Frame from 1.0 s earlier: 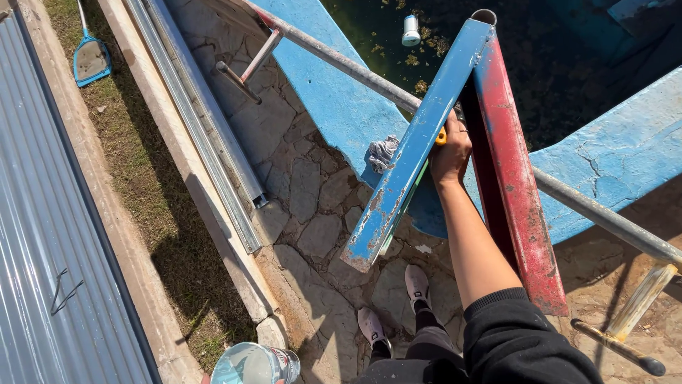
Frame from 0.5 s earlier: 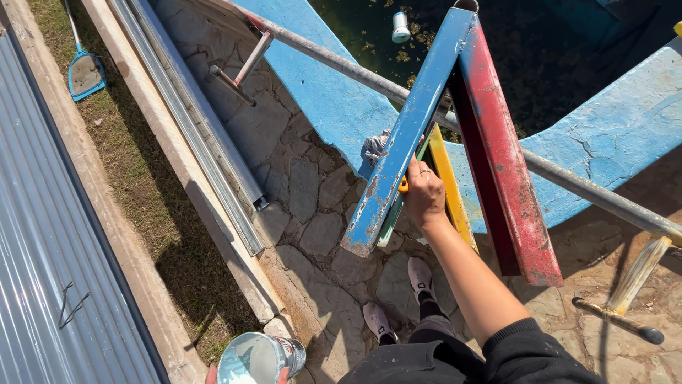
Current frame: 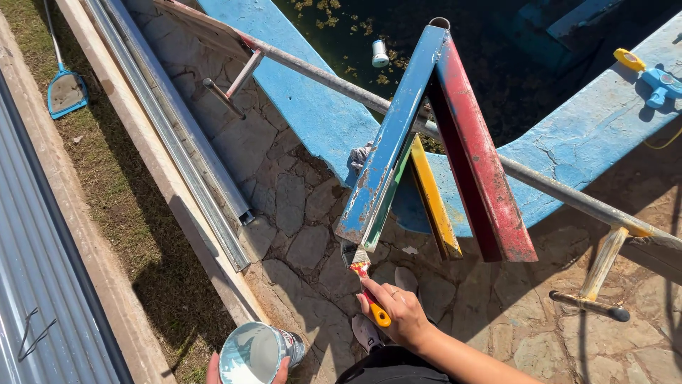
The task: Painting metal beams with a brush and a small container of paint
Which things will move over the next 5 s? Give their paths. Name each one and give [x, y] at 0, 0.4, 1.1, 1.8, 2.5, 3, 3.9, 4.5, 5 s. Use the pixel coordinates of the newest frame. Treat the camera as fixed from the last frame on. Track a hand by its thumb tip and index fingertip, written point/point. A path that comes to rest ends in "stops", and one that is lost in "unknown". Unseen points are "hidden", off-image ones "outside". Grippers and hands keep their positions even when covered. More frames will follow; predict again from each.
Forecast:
paintbrush with red and yellow handle: [368, 286] [427, 139] [427, 206] [345, 299] [338, 306] [401, 208] [355, 263] [307, 245] [212, 219]
small round paint container: [258, 353] [256, 368] [247, 378] outside outside outside [235, 380] [224, 342] [155, 251]
left hand: [283, 357]/[215, 353] [283, 371]/[213, 368] [276, 380]/[207, 374] outside outside outside [266, 376]/outside [263, 336]/[179, 352] [181, 264]/[119, 243]
right hand: [360, 297]/[363, 279] [425, 142]/[430, 133] [439, 216]/[432, 205] [341, 318]/[345, 298] [351, 313]/[345, 305] [406, 199]/[412, 199] [360, 271]/[361, 262] [343, 236]/[329, 230] [243, 211]/[228, 208]

